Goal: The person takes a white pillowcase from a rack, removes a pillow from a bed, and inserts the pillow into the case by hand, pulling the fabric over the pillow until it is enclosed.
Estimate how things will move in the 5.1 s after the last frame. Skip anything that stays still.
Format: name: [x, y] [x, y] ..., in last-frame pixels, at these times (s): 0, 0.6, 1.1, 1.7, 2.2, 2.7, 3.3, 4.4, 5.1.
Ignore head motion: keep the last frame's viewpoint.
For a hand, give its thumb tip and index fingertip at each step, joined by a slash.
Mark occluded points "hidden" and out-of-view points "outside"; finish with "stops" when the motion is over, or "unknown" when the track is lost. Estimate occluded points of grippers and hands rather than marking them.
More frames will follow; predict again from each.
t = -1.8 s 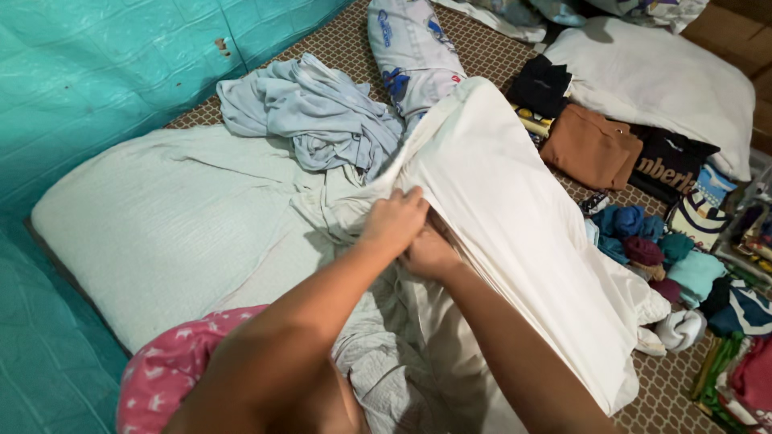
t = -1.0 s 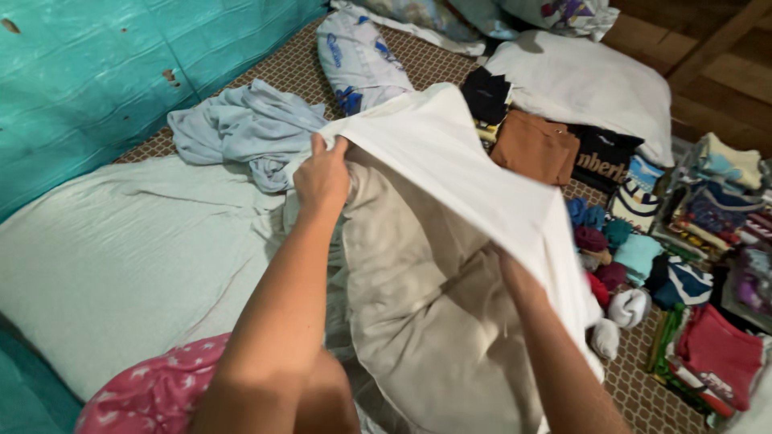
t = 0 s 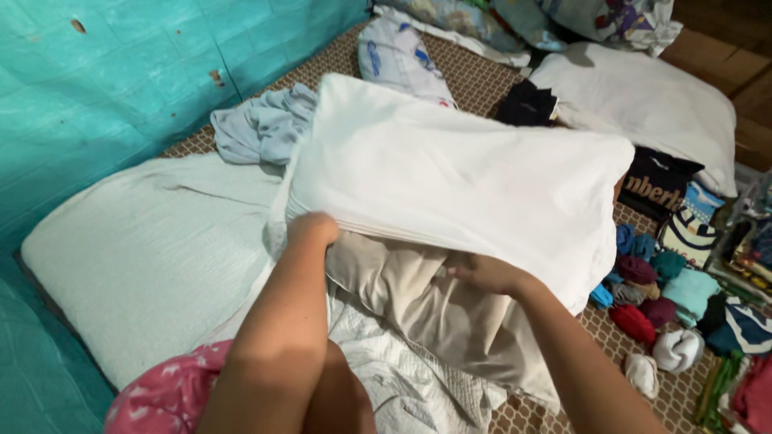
white zippered pillowcase: [458, 187] [456, 183] [435, 179] [386, 157] [349, 162] [508, 140] [352, 167] [344, 167] [353, 167]
beige pillow: [428, 277] [434, 273] [421, 265] [431, 217] [425, 208] [424, 215] [425, 220] [417, 218] [430, 219]
left hand: [337, 227]/[334, 227] [525, 386]/[569, 344] [534, 287]/[542, 256] [434, 164]/[450, 129] [421, 154]/[430, 121] [434, 145]/[428, 125] [426, 151]/[426, 132] [417, 155]/[423, 131] [425, 160]/[440, 132]
right hand: [450, 271]/[452, 242] [517, 247]/[511, 250] [562, 248]/[552, 230] [503, 227]/[500, 209] [496, 197]/[500, 187] [480, 275]/[488, 269] [498, 199]/[504, 187] [454, 316]/[463, 311] [489, 239]/[497, 226]

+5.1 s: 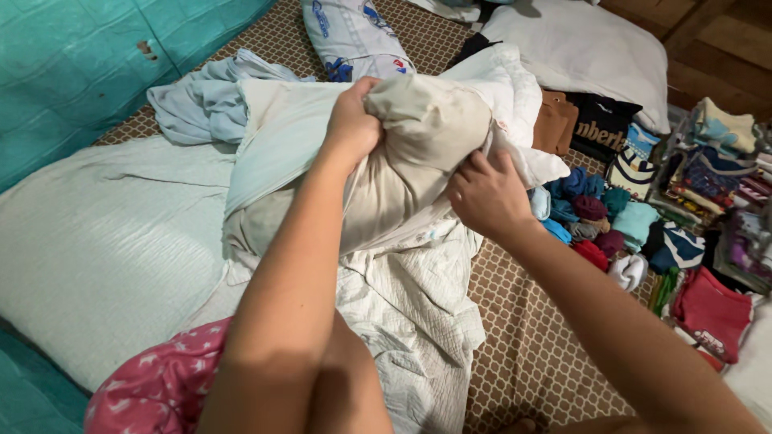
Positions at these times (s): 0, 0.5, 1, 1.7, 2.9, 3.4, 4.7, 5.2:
white zippered pillowcase: [308, 135] [379, 136] [401, 135] [398, 168] [386, 130] [382, 135] [369, 131] [365, 148]
beige pillow: [392, 181] [368, 200] [377, 212] [385, 259] [399, 211] [399, 217] [394, 202] [376, 211]
left hand: [381, 121]/[392, 91] [467, 208]/[489, 137] [485, 200]/[498, 177] [472, 286]/[486, 242] [384, 152]/[384, 135] [385, 148]/[386, 129] [352, 142]/[343, 111] [315, 279]/[325, 246]
right hand: [451, 195]/[457, 182] [470, 219]/[469, 196] [480, 248]/[493, 247] [495, 265]/[501, 262] [456, 246]/[469, 240] [454, 254]/[460, 250] [462, 241]/[457, 244] [417, 214]/[416, 192]

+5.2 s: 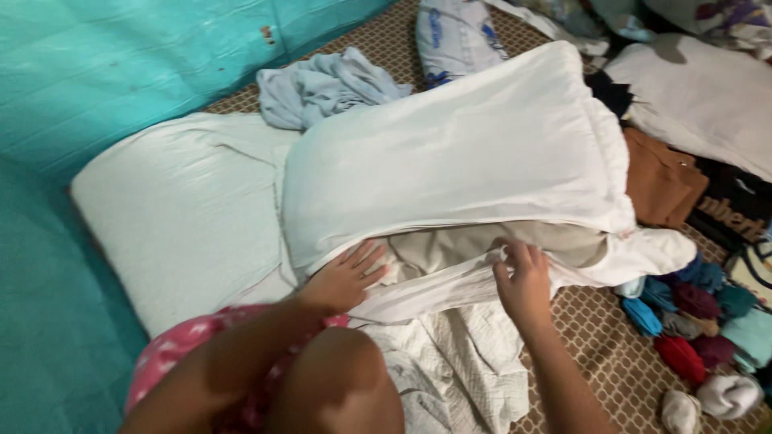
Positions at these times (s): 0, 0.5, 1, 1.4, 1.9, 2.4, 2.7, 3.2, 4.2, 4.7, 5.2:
white zippered pillowcase: [458, 175] [449, 176] [449, 163] [452, 182] [436, 182] [462, 180] [434, 204] [426, 209] [447, 209] [450, 204] [451, 200]
beige pillow: [452, 245] [446, 262] [449, 236] [451, 263] [435, 261] [415, 235] [404, 294] [419, 308] [424, 304] [393, 295] [412, 296]
left hand: [368, 295]/[387, 265] [338, 312]/[339, 292] [309, 265]/[312, 250] [289, 279]/[304, 258] [317, 263]/[291, 240] [295, 165]/[315, 114] [281, 264]/[292, 255] [316, 260]/[309, 253] [370, 242]/[376, 206] [290, 228]/[265, 214] [283, 225]/[276, 229]
right hand: [498, 263]/[504, 239] [510, 266]/[501, 258] [516, 268]/[530, 269] [540, 298]/[541, 282] [564, 265]/[576, 240] [535, 318]/[563, 269] [521, 342]/[541, 304] [566, 313]/[581, 292] [501, 281]/[514, 245] [450, 274]/[453, 237] [514, 241]/[547, 210]

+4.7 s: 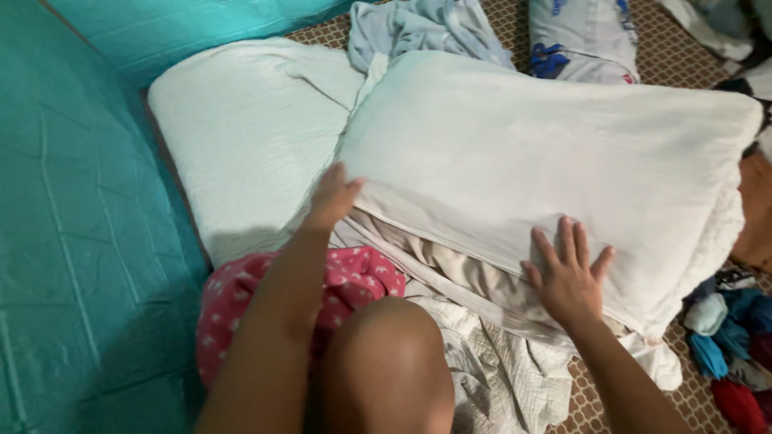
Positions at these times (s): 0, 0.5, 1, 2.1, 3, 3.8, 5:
white zippered pillowcase: [537, 193] [541, 189] [530, 198] [614, 251] [610, 232] [612, 226] [618, 236]
beige pillow: [464, 268] [483, 270] [496, 292] [588, 340] [580, 320] stops
left hand: [362, 180]/[341, 160] [361, 175]/[348, 178] [349, 177]/[351, 180] [482, 157]/[471, 161] [431, 172]/[429, 166] [459, 160]/[456, 156] [468, 160]/[457, 170]
right hand: [523, 262]/[535, 227] [600, 246]/[645, 223] [642, 271]/[648, 275] [615, 343]/[638, 331] [496, 246]/[501, 218] [475, 182]/[488, 177] [462, 182]/[467, 186]

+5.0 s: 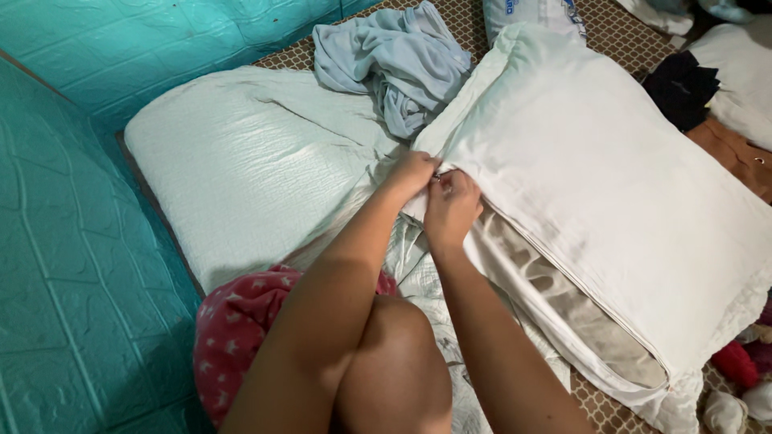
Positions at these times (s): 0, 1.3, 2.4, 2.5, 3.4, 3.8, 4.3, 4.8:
white zippered pillowcase: [597, 211] [606, 229] [588, 218] [592, 215] [588, 218] [637, 246] [757, 304] [757, 342]
beige pillow: [561, 289] outside hidden hidden hidden hidden hidden hidden
left hand: [440, 156]/[431, 168] [514, 211]/[512, 208] [582, 330]/[582, 322] [582, 326]/[584, 316] [441, 155]/[403, 154] [634, 173]/[620, 134] outside/[712, 423] outside/[703, 413]
right hand: [435, 179]/[441, 183] [602, 347]/[605, 355] [681, 411]/[684, 419] [686, 410]/[693, 418] [575, 334]/[594, 293] [625, 301]/[599, 302] outside outside

